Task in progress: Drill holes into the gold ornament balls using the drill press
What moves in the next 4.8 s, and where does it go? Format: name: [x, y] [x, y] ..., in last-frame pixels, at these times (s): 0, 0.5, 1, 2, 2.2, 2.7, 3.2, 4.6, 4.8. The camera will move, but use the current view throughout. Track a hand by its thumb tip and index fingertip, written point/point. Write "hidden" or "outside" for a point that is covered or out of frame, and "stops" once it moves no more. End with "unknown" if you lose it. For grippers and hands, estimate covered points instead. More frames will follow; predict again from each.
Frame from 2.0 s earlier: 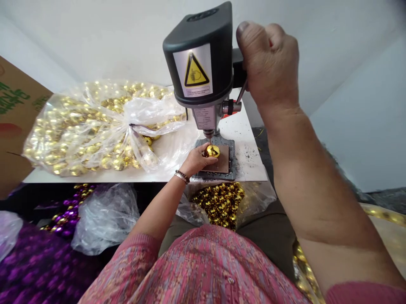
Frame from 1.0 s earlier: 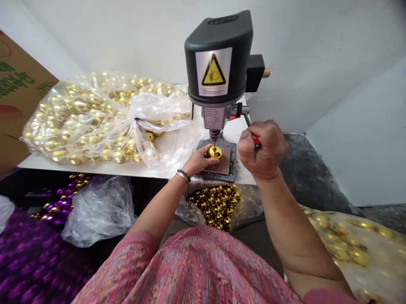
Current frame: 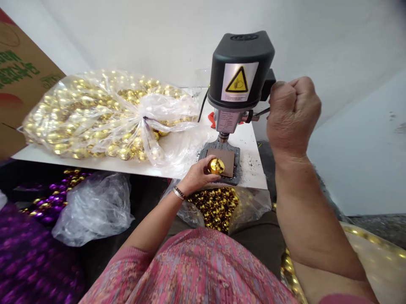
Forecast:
drill press lever with red knob: [274, 107] [272, 111] [272, 114] [270, 117] [270, 117] [272, 116] [272, 115] hidden hidden
gold ornament ball: hidden hidden hidden hidden hidden hidden [183, 141] [217, 154] [219, 155]
left hand: [220, 178]/[219, 161] [172, 158]/[169, 151] [131, 120]/[140, 124] [149, 162]/[126, 150] [162, 146]/[162, 141] [185, 145]/[183, 143] [185, 143]/[182, 135] [221, 160]/[217, 149] [223, 163]/[219, 149]
right hand: [278, 82]/[274, 99] [276, 86]/[272, 104] [272, 98]/[274, 112] [273, 101]/[272, 114] [273, 101]/[272, 114] [274, 99]/[268, 113] [275, 97]/[270, 114] unknown

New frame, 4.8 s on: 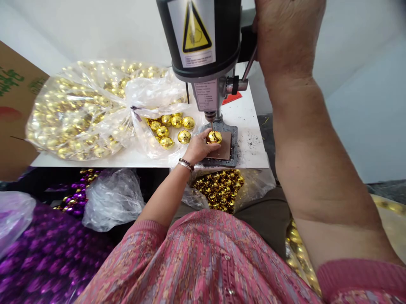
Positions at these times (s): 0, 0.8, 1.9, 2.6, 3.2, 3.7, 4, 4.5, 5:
drill press lever with red knob: hidden [257, 91] [253, 113] [260, 75] [261, 76] [261, 77] [258, 77] [258, 67] [256, 70]
gold ornament ball: [184, 136] [184, 136] [184, 136] [184, 136] [184, 136] [185, 136] [195, 141] [207, 135] [211, 136]
left hand: [219, 145]/[214, 130] [219, 145]/[215, 132] [220, 145]/[216, 133] [218, 151]/[215, 137] [180, 135]/[180, 129] [185, 135]/[185, 131] [197, 140]/[193, 133] [214, 138]/[202, 132] [217, 144]/[212, 130]

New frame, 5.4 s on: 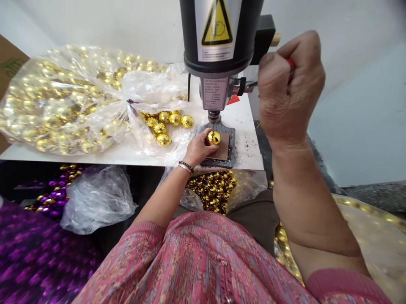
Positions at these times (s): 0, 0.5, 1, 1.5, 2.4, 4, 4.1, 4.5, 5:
drill press lever with red knob: [273, 76] [265, 100] [261, 110] [257, 118] [270, 77] [267, 53] [266, 53] [267, 52] [265, 95]
gold ornament ball: [187, 122] [187, 122] [187, 122] [187, 122] [187, 122] [206, 135] [207, 136] [213, 138] [213, 138]
left hand: [216, 147]/[213, 130] [217, 148]/[213, 130] [216, 148]/[214, 130] [217, 148]/[215, 131] [187, 132]/[186, 125] [209, 138]/[208, 134] [211, 140]/[209, 133] [215, 147]/[212, 131] [215, 146]/[211, 131]
right hand: [267, 51]/[280, 69] [253, 97]/[255, 101] [251, 111]/[251, 111] [250, 116]/[249, 118] [274, 46]/[274, 68] outside/[280, 10] outside/[281, 10] outside/[281, 10] [253, 96]/[264, 100]

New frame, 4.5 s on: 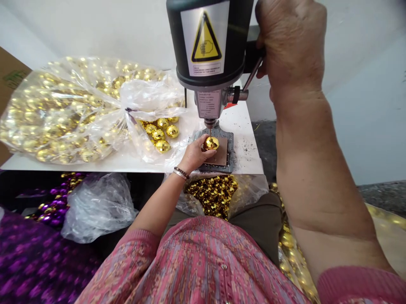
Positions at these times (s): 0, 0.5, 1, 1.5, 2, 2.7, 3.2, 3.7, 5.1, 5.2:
drill press lever with red knob: [259, 63] [258, 105] [256, 118] [253, 126] [261, 88] [263, 92] [262, 63] hidden [255, 115] [255, 119]
gold ornament ball: [212, 144] [212, 143] [213, 144] [213, 144] [212, 168] hidden hidden hidden hidden hidden
gold ornament ball: [162, 145] [162, 145] [162, 145] [162, 145] [162, 145] [172, 145] [191, 145] [203, 142] [212, 144] [213, 144]
left hand: [214, 152]/[211, 136] [214, 152]/[209, 136] [215, 152]/[213, 139] [215, 152]/[213, 142] [211, 174]/[210, 158] [176, 149]/[173, 139] [195, 146]/[191, 141] [209, 144]/[207, 143] [217, 152]/[212, 136] [217, 151]/[212, 136]
right hand: outside/[270, 24] [247, 105]/[258, 109] [246, 118]/[246, 121] [244, 120]/[247, 124] [267, 68]/[269, 80] [263, 77]/[265, 87] [270, 10]/[272, 36] unknown

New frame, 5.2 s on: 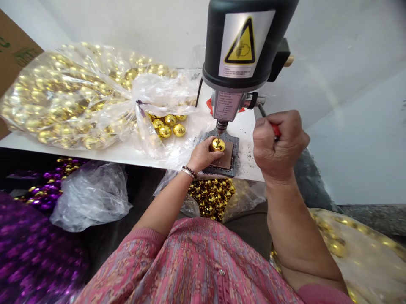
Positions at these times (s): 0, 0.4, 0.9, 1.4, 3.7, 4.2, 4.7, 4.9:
drill press lever with red knob: [271, 125] [268, 128] [280, 95] [279, 98] hidden [279, 111] [271, 126] [269, 130]
gold ornament ball: [180, 130] [180, 130] [180, 130] [180, 130] [218, 145] stops
left hand: [221, 153]/[218, 137] [222, 153]/[220, 141] [219, 157]/[219, 142] [189, 139]/[190, 132] [219, 154]/[218, 138] [220, 155]/[219, 139] [221, 155]/[221, 141] [221, 155]/[222, 142]
right hand: [261, 117]/[258, 126] [258, 126]/[256, 130] [290, 70]/[286, 94] [287, 74]/[286, 95] unknown

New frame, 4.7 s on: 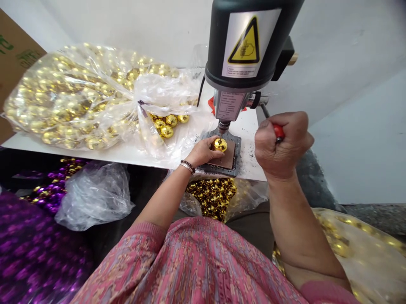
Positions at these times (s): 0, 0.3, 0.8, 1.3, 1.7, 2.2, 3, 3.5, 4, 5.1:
drill press lever with red knob: [274, 126] [272, 130] [285, 95] [289, 92] [284, 96] [284, 97] [289, 94] [286, 76] [288, 101] [269, 133]
gold ornament ball: [183, 117] [183, 117] [183, 117] [183, 117] [184, 120] [192, 131] [214, 142] [220, 145] stops
left hand: [223, 155]/[222, 141] [223, 155]/[224, 142] [221, 157]/[222, 141] [218, 168]/[221, 153] [180, 124]/[183, 118] [192, 132]/[192, 126] [217, 149]/[214, 140] [220, 153]/[219, 139] [221, 155]/[221, 138] [222, 155]/[223, 140]
right hand: [262, 123]/[260, 126] [262, 128]/[259, 128] [301, 71]/[291, 92] [297, 66]/[298, 84] [291, 73]/[288, 91] [290, 76]/[287, 92] [285, 72]/[298, 92] [305, 18]/[298, 52] [277, 94]/[290, 98] [259, 131]/[258, 132]

